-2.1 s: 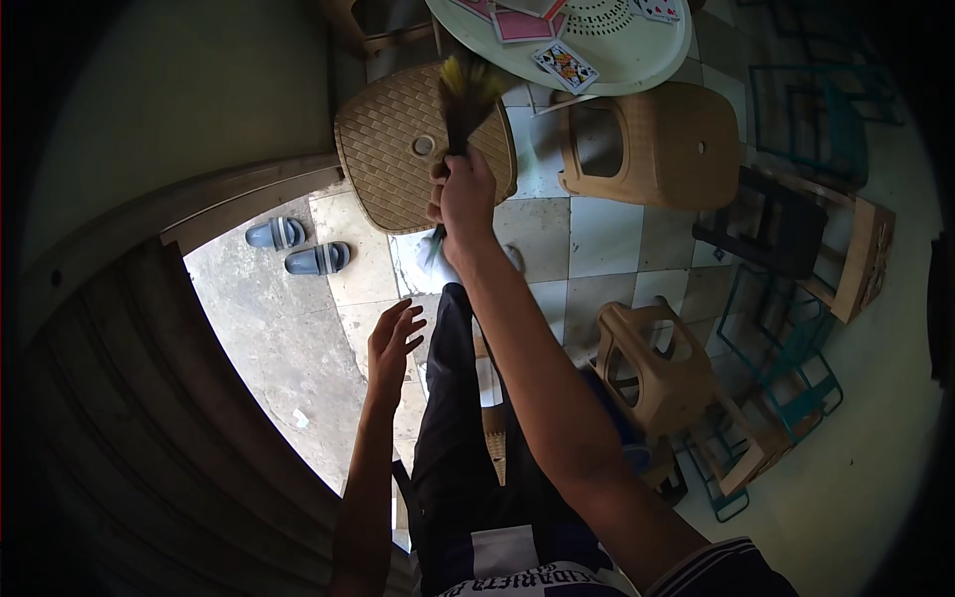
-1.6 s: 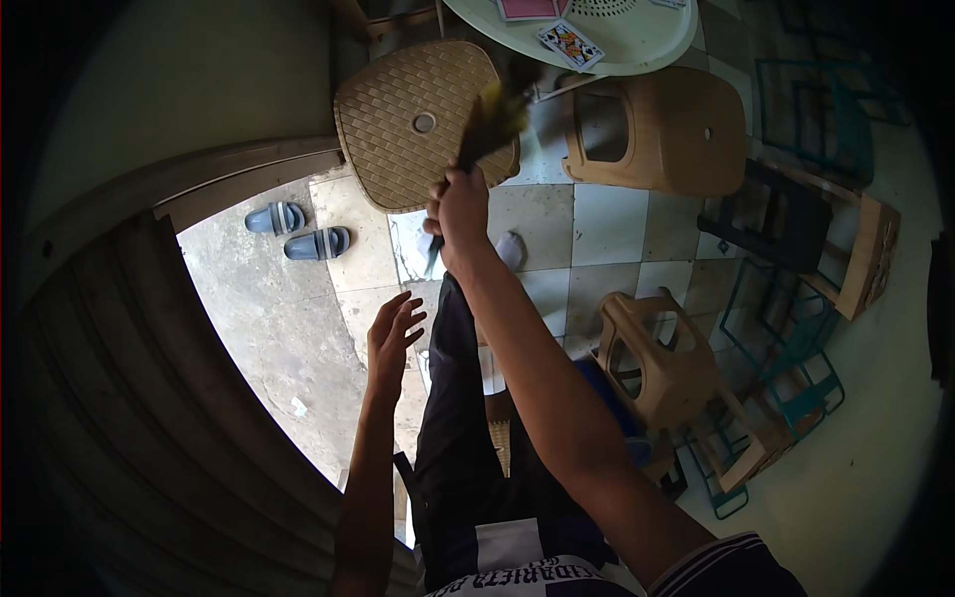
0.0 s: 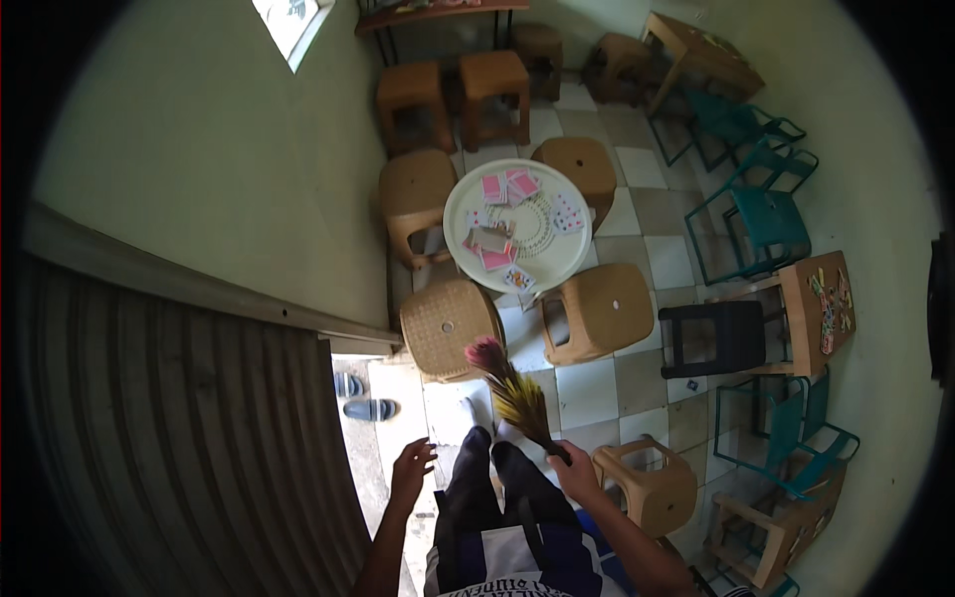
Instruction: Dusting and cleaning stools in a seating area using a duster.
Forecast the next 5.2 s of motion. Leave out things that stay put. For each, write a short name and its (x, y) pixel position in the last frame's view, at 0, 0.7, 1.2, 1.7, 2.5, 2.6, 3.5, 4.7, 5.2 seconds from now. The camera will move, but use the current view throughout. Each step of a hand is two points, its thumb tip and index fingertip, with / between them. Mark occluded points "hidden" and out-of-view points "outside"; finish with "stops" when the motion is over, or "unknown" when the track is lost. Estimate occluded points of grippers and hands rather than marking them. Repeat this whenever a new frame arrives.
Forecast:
yellow and pink feather duster: (516, 398) (620, 386) (684, 439) (723, 484) (762, 489) (773, 478) (797, 491) (762, 590) outside
left hand: (426, 448)/(428, 439) (449, 386)/(456, 374) (546, 386)/(552, 373) (682, 390)/(678, 379) (775, 354)/(766, 350) (782, 347)/(774, 344) (833, 372)/(827, 372) (828, 517)/(821, 518) (811, 554)/(805, 555)
right hand: (551, 459)/(550, 446) (615, 464)/(621, 448) (645, 490)/(650, 483) (686, 520)/(690, 515) (738, 514)/(733, 514) (750, 504)/(746, 504) (782, 501)/(778, 502) (759, 581)/(756, 580) outside

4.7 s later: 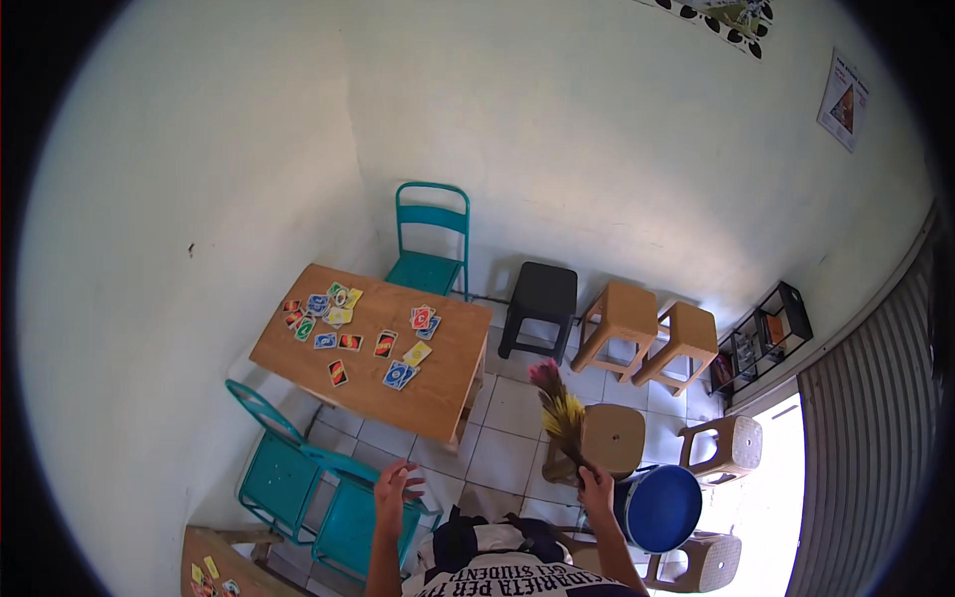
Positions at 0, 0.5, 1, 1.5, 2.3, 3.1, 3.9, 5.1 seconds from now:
yellow and pink feather duster: (561, 415) (582, 367) (630, 319) (662, 309) (706, 311) (759, 347) (771, 326) (752, 327)
left hand: (401, 470)/(404, 459) (436, 381)/(439, 376) (511, 313)/(513, 311) (570, 255)/(572, 255) (647, 249)/(649, 254) (738, 290)/(738, 296) (755, 277)/(754, 281) (754, 314)/(750, 315)
right hand: (581, 469)/(577, 464) (595, 415)/(592, 413) (643, 366)/(635, 361) (659, 353)/(653, 348) (681, 356)/(685, 352) (730, 389)/(735, 388) (762, 361)/(760, 362) (748, 349)/(752, 344)

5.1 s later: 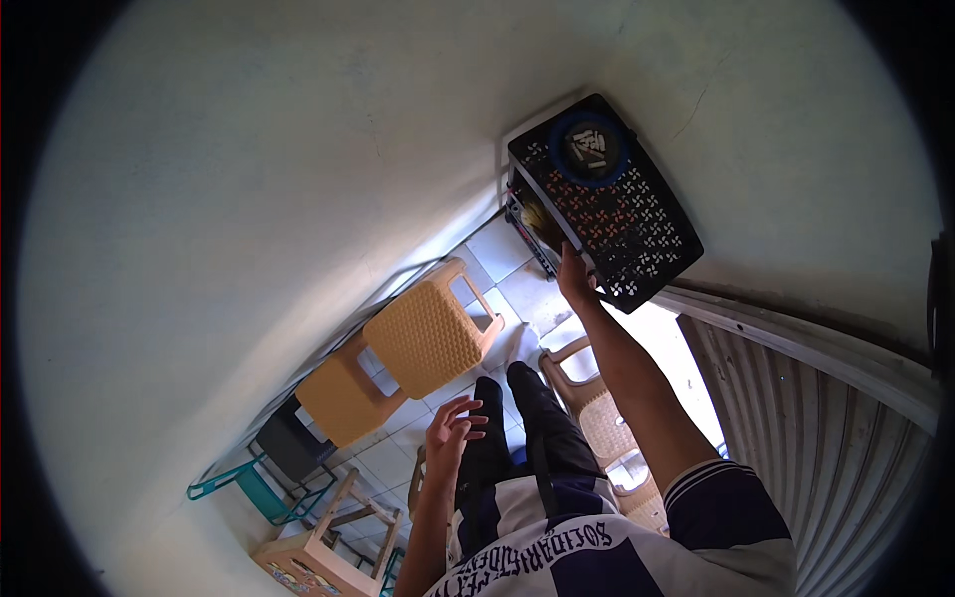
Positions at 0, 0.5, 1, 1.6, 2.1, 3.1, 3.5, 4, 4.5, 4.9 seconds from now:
yellow and pink feather duster: (539, 222) (535, 226) (549, 206) hidden hidden hidden hidden hidden hidden hidden
left hand: (466, 421)/(467, 397) (474, 433)/(475, 410) (445, 448)/(445, 422) (367, 508)/(360, 490) (364, 550)/(356, 539) (369, 583)/(368, 572) outside/(354, 589) outside outside outside
right hand: (560, 253)/(565, 235) (565, 244)/(568, 235) (545, 322)/(543, 312) (417, 432)/(421, 423) (339, 490)/(341, 480) (303, 517)/(305, 511) (287, 544)/(292, 538) (303, 583)/(307, 579) outside outside

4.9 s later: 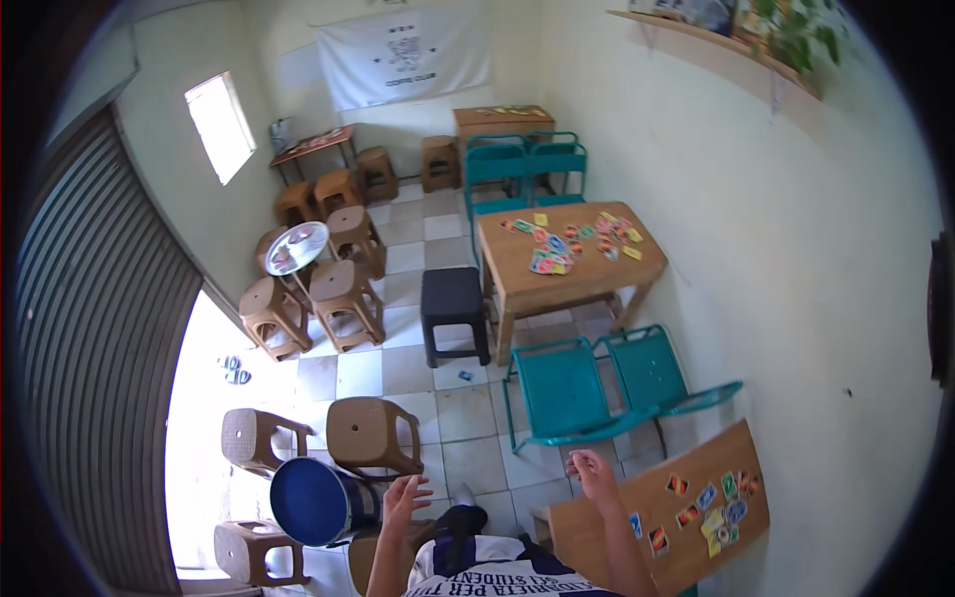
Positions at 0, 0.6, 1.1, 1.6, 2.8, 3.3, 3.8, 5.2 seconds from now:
left hand: (414, 480)/(422, 478) (365, 370)/(373, 369) (334, 338)/(341, 337) (319, 284)/(325, 286) (298, 225)/(303, 228) (306, 212)/(310, 214) (325, 192)/(327, 196) (307, 226)/(310, 228)
right hand: (576, 457)/(570, 456) (473, 352)/(471, 355) (432, 307)/(432, 312) (401, 250)/(400, 254) (367, 210)/(367, 214) (364, 188)/(364, 192) (373, 166)/(373, 170) (322, 240)/(320, 236)

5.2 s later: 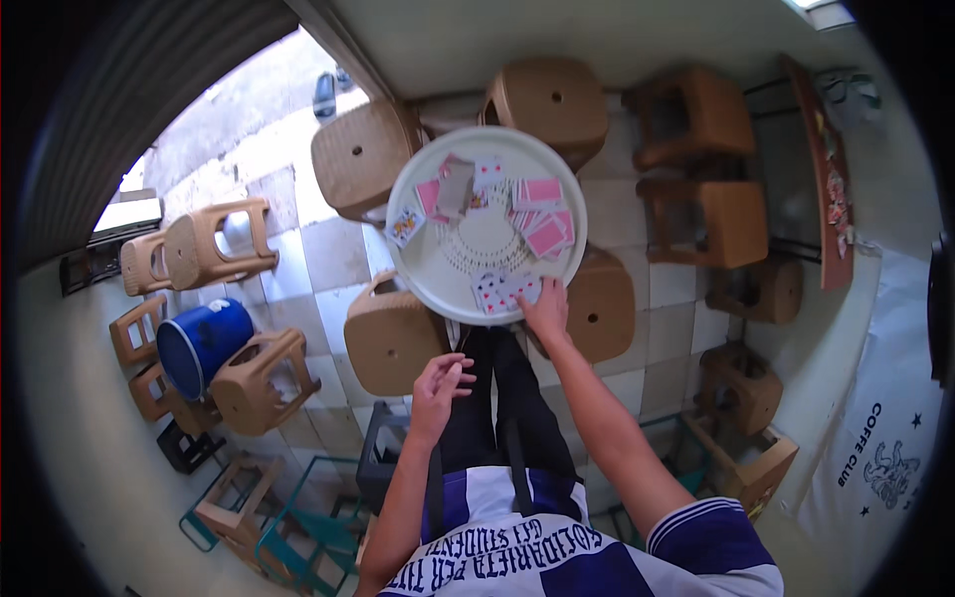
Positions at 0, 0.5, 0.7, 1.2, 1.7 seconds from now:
three of diamonds playing card: (525, 288) (512, 291) (528, 274) (486, 304) (456, 290)
black-suit number playing card: (495, 282) (495, 282) (495, 282) (499, 273) (506, 266)
left hand: (456, 365)/(464, 356) (468, 293)/(471, 293) (479, 272)/(479, 272) (477, 276)/(498, 285) (439, 267)/(467, 276)
right hand: (520, 300)/(540, 281) (518, 291)/(523, 284) (532, 278)/(537, 265) (494, 281)/(497, 264) (506, 275)/(511, 246)

